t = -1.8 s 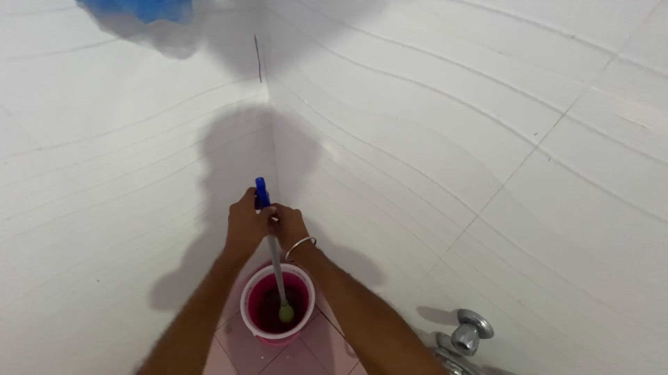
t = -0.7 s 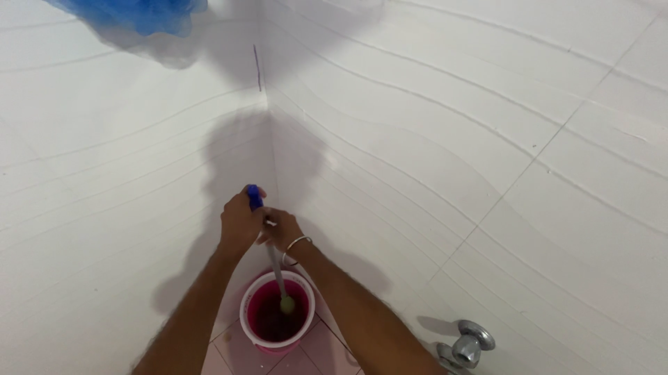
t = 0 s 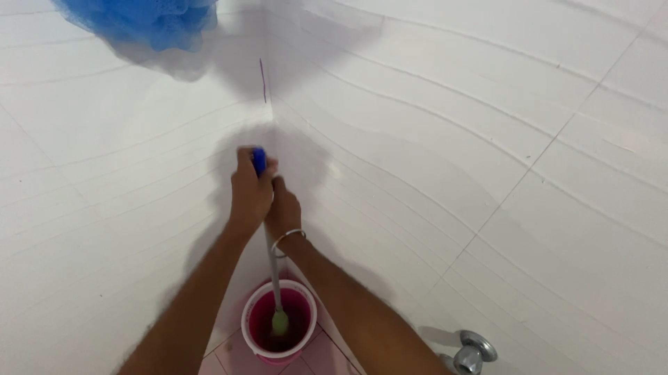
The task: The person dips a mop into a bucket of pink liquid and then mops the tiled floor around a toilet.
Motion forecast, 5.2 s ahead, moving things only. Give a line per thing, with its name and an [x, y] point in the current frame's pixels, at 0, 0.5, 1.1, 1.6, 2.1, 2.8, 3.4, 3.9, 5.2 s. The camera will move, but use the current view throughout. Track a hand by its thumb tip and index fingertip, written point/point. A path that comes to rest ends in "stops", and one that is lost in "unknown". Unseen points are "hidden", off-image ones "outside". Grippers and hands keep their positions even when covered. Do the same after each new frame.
mop with grey pole, blue grip and green head: [269, 242] [263, 268] [262, 248] [262, 273] [250, 252] [275, 266] [266, 258] [267, 232] [260, 258]
left hand: [270, 164]/[260, 154] [263, 220]/[265, 195] [256, 173]/[253, 143] [266, 228]/[249, 222] [242, 179]/[238, 171] [270, 219]/[271, 200] [263, 203]/[257, 196] [261, 151]/[251, 121] [256, 205]/[247, 189]
right hand: [264, 189]/[272, 185] [260, 239]/[260, 239] [254, 183]/[257, 178] [259, 240]/[252, 237] [250, 223]/[243, 216] [272, 241]/[272, 237] [259, 223]/[261, 221] [264, 178]/[263, 177] [253, 225]/[250, 213]

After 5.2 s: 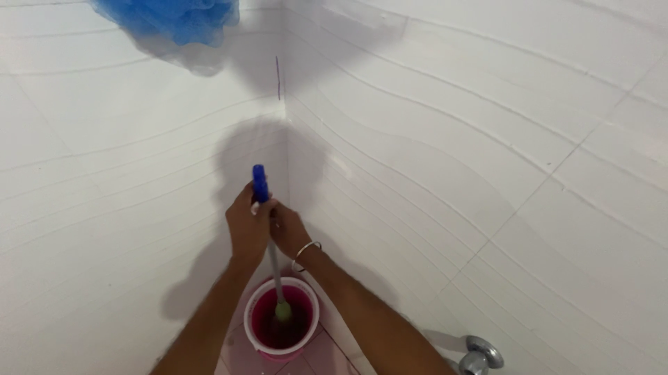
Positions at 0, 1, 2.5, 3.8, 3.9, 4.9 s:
mop with grey pole, blue grip and green head: [272, 250] [275, 259] [273, 264] stops
left hand: [271, 198]/[264, 181] [279, 211]/[268, 201] [272, 222]/[262, 202] [273, 221]/[260, 209] [268, 223]/[259, 215] [268, 224]/[261, 207]
right hand: [266, 218]/[264, 206] [274, 222]/[278, 220] [271, 236]/[269, 227] [274, 237]/[276, 232] [269, 241]/[273, 224] [267, 235]/[267, 228]

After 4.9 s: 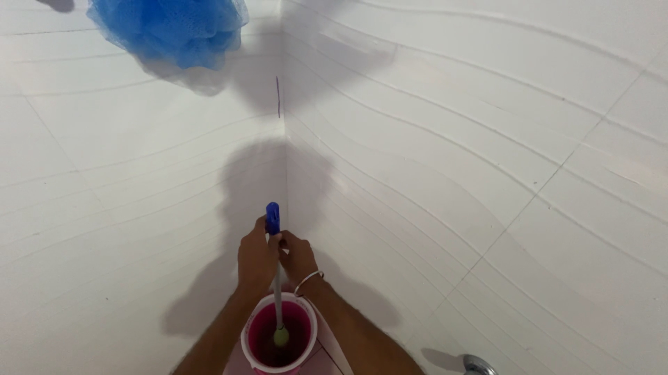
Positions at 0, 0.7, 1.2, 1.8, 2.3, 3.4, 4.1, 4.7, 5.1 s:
mop with grey pole, blue grip and green head: [277, 277] [275, 278] [279, 278] [281, 281] [279, 283] [286, 274] [277, 286] [286, 279] [278, 239]
left hand: [276, 234]/[269, 217] [272, 236]/[265, 219] [274, 234]/[271, 224] [277, 235]/[269, 214] [287, 233]/[281, 229] [281, 222]/[275, 204] [282, 257]/[277, 252] [287, 234]/[282, 232] [279, 168]/[272, 153]
right hand: [275, 245]/[275, 238] [276, 249]/[272, 238] [272, 245]/[273, 238] [273, 259]/[274, 250] [278, 260]/[279, 248] [283, 244]/[284, 231] [278, 274]/[276, 263] [281, 254]/[286, 248] [279, 188]/[269, 181]

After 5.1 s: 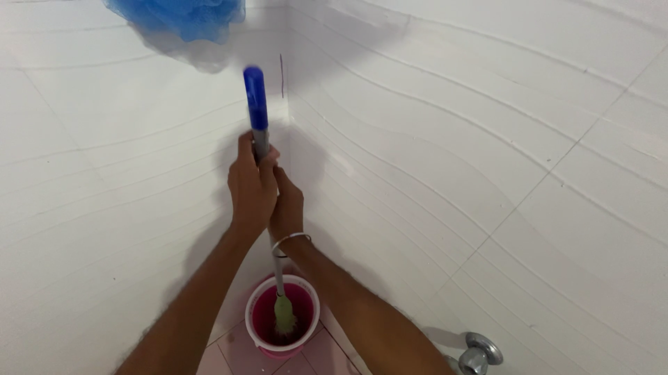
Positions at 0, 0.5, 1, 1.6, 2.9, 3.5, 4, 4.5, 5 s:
mop with grey pole, blue grip and green head: [270, 224] [262, 250] [268, 267] [270, 271] [279, 273] [267, 250] [263, 277] [270, 284] [264, 288]
left hand: [270, 154]/[263, 139] [265, 192]/[256, 188] [267, 231]/[271, 217] [274, 243]/[273, 230] [283, 251]/[280, 234] [267, 187]/[258, 166] [263, 239]/[257, 227] [277, 253]/[268, 242] [268, 265]/[268, 251]
right hand: [270, 174]/[259, 168] [257, 220]/[258, 204] [263, 256]/[264, 253] [269, 266]/[269, 258] [270, 264]/[271, 263] [260, 227]/[263, 214] [260, 265]/[259, 257] [265, 270]/[269, 266] [263, 277]/[262, 273]

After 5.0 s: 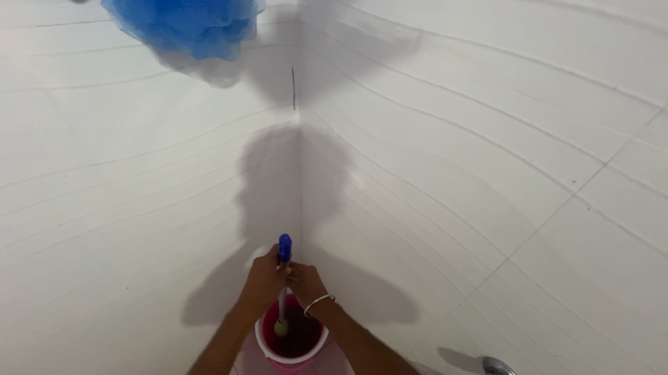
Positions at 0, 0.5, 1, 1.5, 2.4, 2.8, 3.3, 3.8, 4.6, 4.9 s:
mop with grey pole, blue grip and green head: [283, 290] [286, 285] [289, 281] [281, 259] [286, 281] [285, 280] [289, 283] [287, 280] [276, 260] [275, 233]
left hand: [287, 267]/[287, 254] [283, 267]/[285, 259] [287, 245]/[285, 239] [280, 189]/[270, 162] [291, 253]/[291, 238] [286, 257]/[290, 247] [291, 259]/[295, 252] [296, 252]/[292, 251] [286, 183]/[280, 185] [277, 129]/[273, 123]
right hand: [282, 278]/[281, 274] [285, 274]/[283, 271] [286, 271]/[286, 259] [287, 240]/[284, 224] [284, 271]/[288, 269] [286, 272]/[286, 268] [283, 268]/[287, 247] [285, 270]/[289, 269] [271, 233]/[273, 216] [271, 200]/[274, 177]

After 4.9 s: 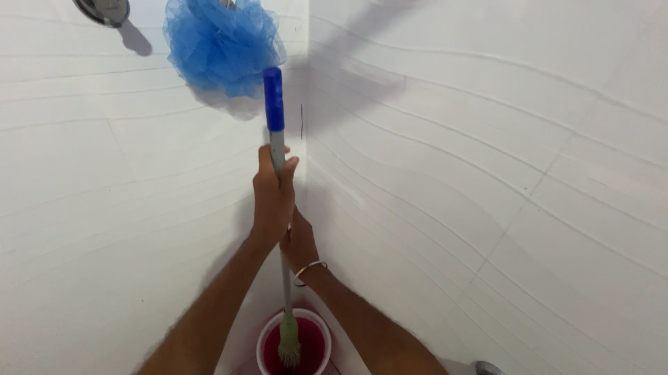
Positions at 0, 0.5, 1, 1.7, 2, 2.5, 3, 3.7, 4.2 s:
mop with grey pole, blue grip and green head: [284, 242] [278, 255] [279, 250] [287, 251] [290, 254] [295, 251] [296, 243] stops
left hand: [292, 158]/[287, 154] [285, 180]/[280, 178] [288, 166]/[284, 162] [292, 157]/[288, 150] [296, 154]/[289, 143] [304, 148]/[297, 140] stops
right hand: [279, 218]/[281, 199] [277, 234]/[275, 217] [277, 227]/[276, 209] [283, 217]/[280, 207] [281, 220]/[284, 212] [286, 216]/[288, 212] stops

